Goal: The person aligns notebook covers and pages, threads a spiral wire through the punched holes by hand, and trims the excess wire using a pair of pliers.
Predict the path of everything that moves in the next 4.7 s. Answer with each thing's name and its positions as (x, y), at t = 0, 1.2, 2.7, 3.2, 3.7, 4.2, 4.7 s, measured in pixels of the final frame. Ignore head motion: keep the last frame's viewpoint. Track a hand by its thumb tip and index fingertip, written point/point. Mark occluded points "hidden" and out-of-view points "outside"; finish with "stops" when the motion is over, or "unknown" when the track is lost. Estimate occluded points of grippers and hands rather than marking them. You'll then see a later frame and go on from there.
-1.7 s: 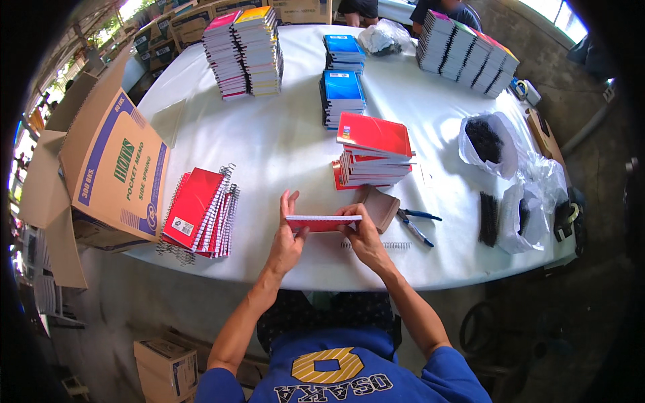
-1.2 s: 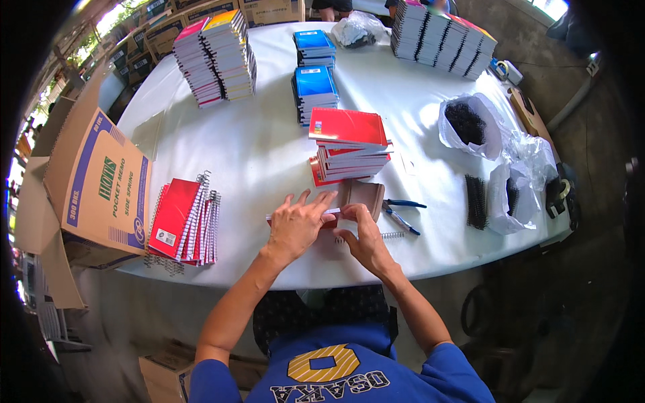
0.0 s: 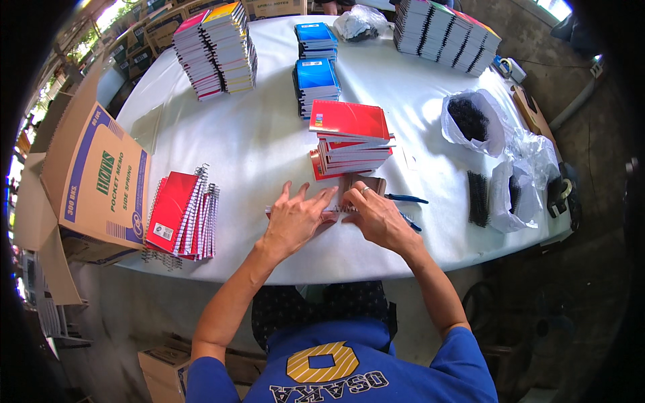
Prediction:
red notebook: (307, 215) (310, 230) (326, 221) (335, 226) (334, 228) (328, 197) (332, 195)
black spiral wire: (351, 213) (367, 235) (362, 219) (354, 224) (346, 225) (336, 203) (339, 202)
brown pad: (365, 187) (342, 214) (340, 204) (340, 207) (359, 204) (437, 179) (437, 179)
blue-handled pliers: (405, 208) (405, 208) (405, 208) (405, 208) (405, 208) (398, 200) (367, 234)
left hand: (333, 218)/(336, 187) (320, 235)/(322, 188) (327, 224)/(326, 171) (328, 224)/(305, 180) (325, 224)/(312, 183) (332, 218)/(327, 193) (333, 215)/(325, 186)
right hand: (347, 216)/(347, 204) (354, 218)/(341, 214) (358, 200)/(341, 196) (350, 210)/(339, 205) (368, 207)/(356, 197) (396, 211)/(394, 190) (371, 219)/(370, 210)

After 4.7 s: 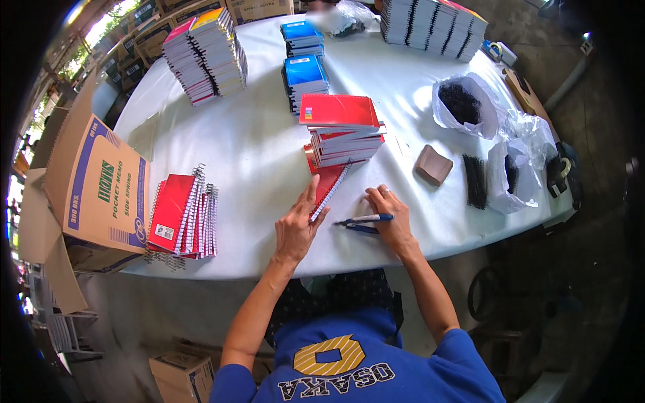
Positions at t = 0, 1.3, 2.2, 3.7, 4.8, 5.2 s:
red notebook: (326, 187) (309, 197) (171, 213) (196, 227) (196, 220) (197, 219)
black spiral wire: (332, 191) (317, 196) hidden hidden hidden hidden
blue-handled pliers: (363, 223) (331, 237) (352, 197) stops
stack of red spiral-bound notebooks: (181, 217) (181, 217) (185, 227) (205, 234) (207, 227) (209, 225)
left hand: (329, 207)/(319, 179) (315, 210)/(308, 186) (158, 201)/(166, 190) (193, 186)/(209, 173) (174, 260)/(196, 246) (178, 268)/(192, 257)
right hand: (368, 209)/(367, 201) (338, 239)/(331, 234) (189, 240)/(174, 227) (237, 239)/(235, 237) (229, 164)/(239, 203) (249, 166)/(251, 190)

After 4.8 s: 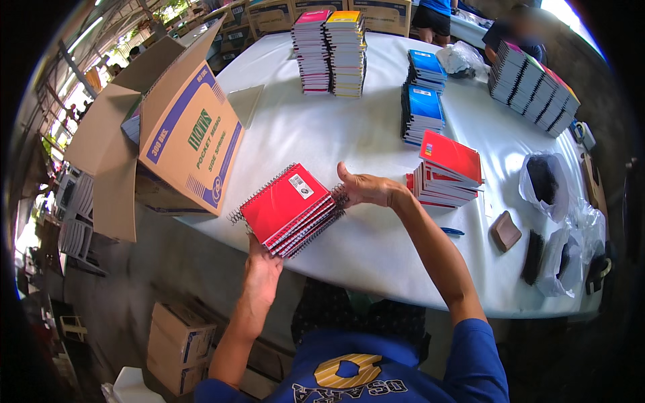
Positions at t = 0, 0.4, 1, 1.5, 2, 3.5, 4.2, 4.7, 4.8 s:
blue-handled pliers: (450, 232) (450, 232) (450, 232) (450, 232) (450, 232) (331, 237) (326, 236) stops
left hand: (248, 232)/(270, 226) (251, 241)/(265, 235) (296, 143)/(302, 176) (300, 150)/(300, 183) (303, 141)/(302, 161) (336, 202)/(357, 185) (330, 203)/(368, 188) stops
right hand: (338, 164)/(329, 203) (357, 174)/(346, 195) (290, 254)/(303, 250) (280, 297)/(275, 282) outside (354, 216)/(312, 246) (345, 218)/(309, 250) stops

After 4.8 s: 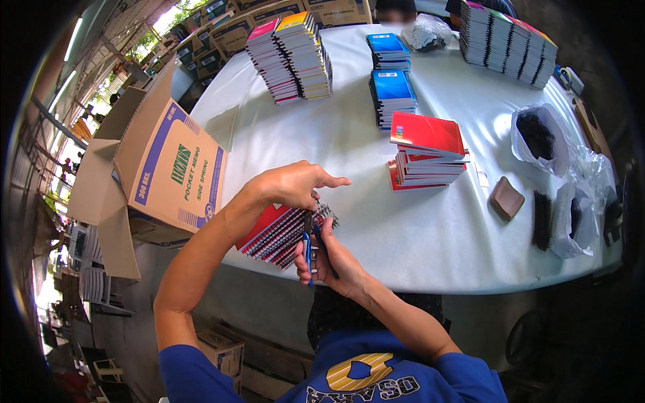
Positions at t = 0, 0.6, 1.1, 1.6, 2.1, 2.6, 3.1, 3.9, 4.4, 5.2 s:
red notebook: (265, 219) (268, 218) (257, 199) (255, 197) (254, 198) (253, 197) (256, 195) (256, 203) stops
blue-handled pliers: (312, 245) (315, 248) (319, 250) (321, 244) (322, 253) (322, 251) (322, 244) (325, 257) (324, 247) (331, 257)
left hand: (315, 207)/(349, 181) (311, 204)/(350, 179) (320, 214)/(357, 190) (324, 217)/(357, 191) (323, 218)/(358, 195) (323, 215)/(351, 191) (321, 214)/(345, 194) (321, 220)/(346, 204) (322, 219)/(344, 202) (324, 216)/(346, 210)
right hand: (333, 218)/(301, 253) (334, 220)/(301, 254) (337, 222)/(307, 257) (339, 219)/(311, 254) (340, 226)/(313, 260) (340, 222)/(313, 257) (336, 222)/(313, 259) (341, 234)/(313, 266) (338, 225)/(318, 261) (345, 231)/(322, 264)

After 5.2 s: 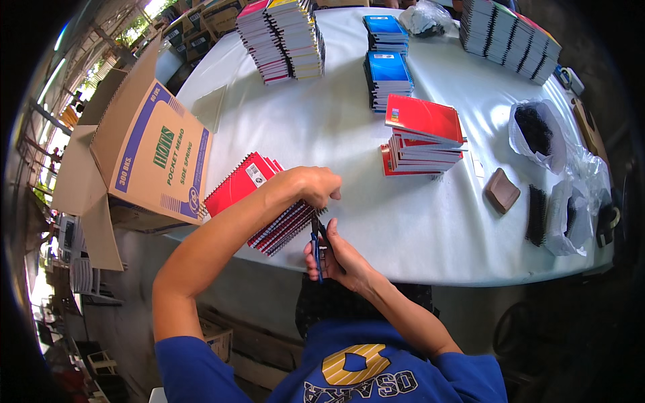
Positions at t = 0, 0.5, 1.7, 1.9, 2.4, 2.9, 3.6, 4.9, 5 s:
blue-handled pliers: (319, 245) (322, 237) (325, 245) (323, 246) (323, 239) (324, 244) (324, 243) (423, 206) (436, 221)
left hand: (312, 200)/(336, 194) (316, 203)/(334, 196) (319, 205)/(330, 203) (316, 205)/(328, 203) (318, 208)/(322, 202) (319, 208)/(323, 202) (322, 207)/(326, 199) (345, 208)/(362, 187) (354, 211)/(369, 180)
right hand: (334, 216)/(310, 251) (336, 214)/(313, 249) (337, 216)/(312, 252) (334, 217)/(312, 254) (331, 210)/(319, 247) (330, 213)/(314, 250) (332, 213)/(315, 249) (408, 219)/(426, 211) (407, 225)/(426, 196)

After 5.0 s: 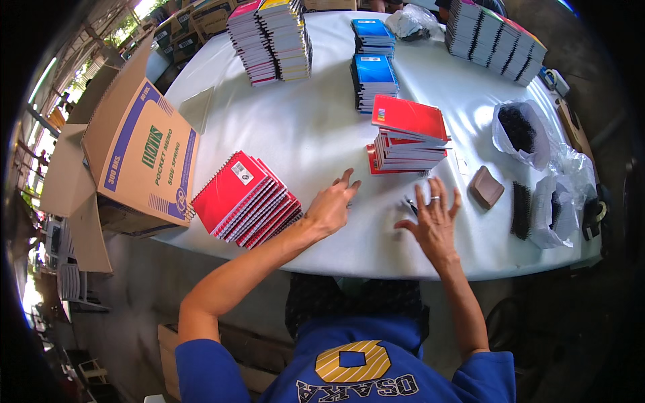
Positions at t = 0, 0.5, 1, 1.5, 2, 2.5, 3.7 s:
red notebook: (228, 190) (228, 190) (228, 190) (216, 199) (228, 168) (227, 174) (238, 163)
blue-handled pliers: (413, 208) (413, 208) (413, 208) (413, 208) (405, 206) (379, 218) (276, 182)
stack of red spiral-bound notebooks: (246, 200) (246, 200) (246, 200) (240, 212) (244, 187) (243, 195) (252, 188)
left hand: (342, 210)/(356, 180) (308, 244)/(307, 206) (269, 276)/(254, 259) (251, 257)/(221, 249) (251, 234)/(230, 216) (252, 197)/(229, 169) (273, 188)/(259, 155)
right hand: (394, 223)/(412, 194) (335, 224)/(339, 213) (432, 181)/(434, 178) (518, 117)/(522, 112) (401, 226)/(403, 204) (390, 227)/(370, 213) (289, 167)/(275, 167)

